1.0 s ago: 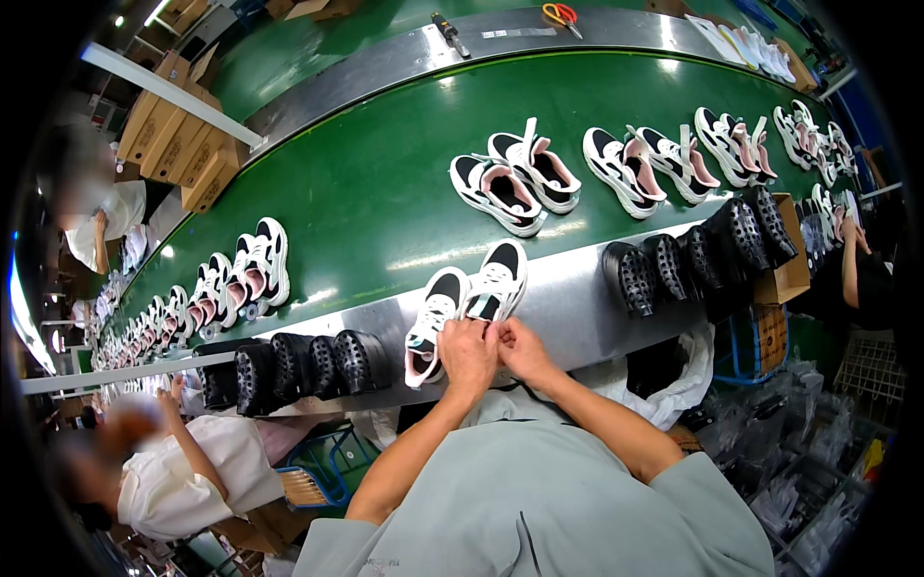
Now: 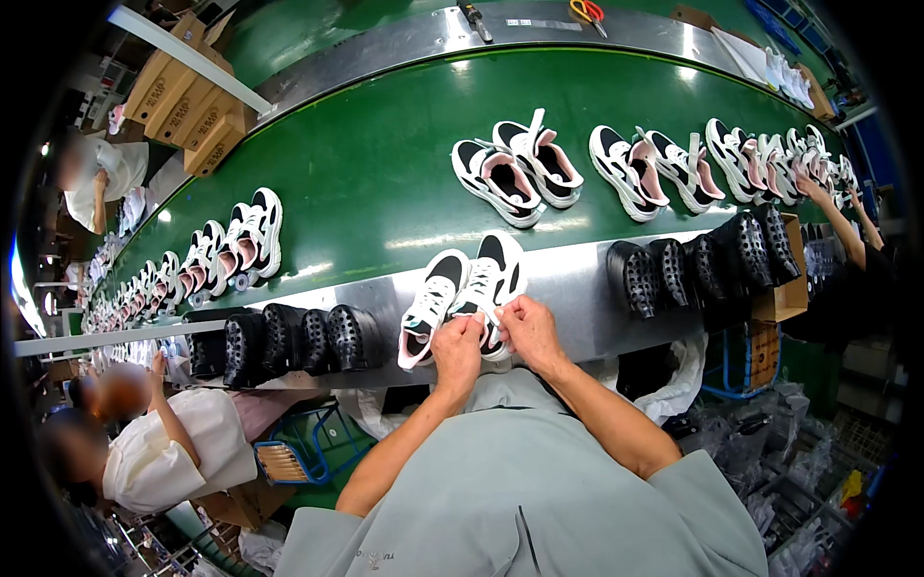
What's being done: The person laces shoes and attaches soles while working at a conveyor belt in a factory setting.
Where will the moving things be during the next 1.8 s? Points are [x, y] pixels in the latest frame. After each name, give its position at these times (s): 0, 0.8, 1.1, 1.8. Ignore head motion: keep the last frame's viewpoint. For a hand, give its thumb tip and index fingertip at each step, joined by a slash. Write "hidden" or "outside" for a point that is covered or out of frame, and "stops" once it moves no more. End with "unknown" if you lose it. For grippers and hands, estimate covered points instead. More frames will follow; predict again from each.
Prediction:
white and black sneaker: [430, 307] [430, 307] [430, 307] [437, 283]
left hand: [478, 316]/[479, 329] [492, 326]/[489, 307] [504, 348]/[497, 339] [483, 360]/[487, 334]
right hand: [498, 310]/[501, 320] [502, 317]/[508, 302] [510, 315]/[516, 312] [509, 312]/[511, 306]

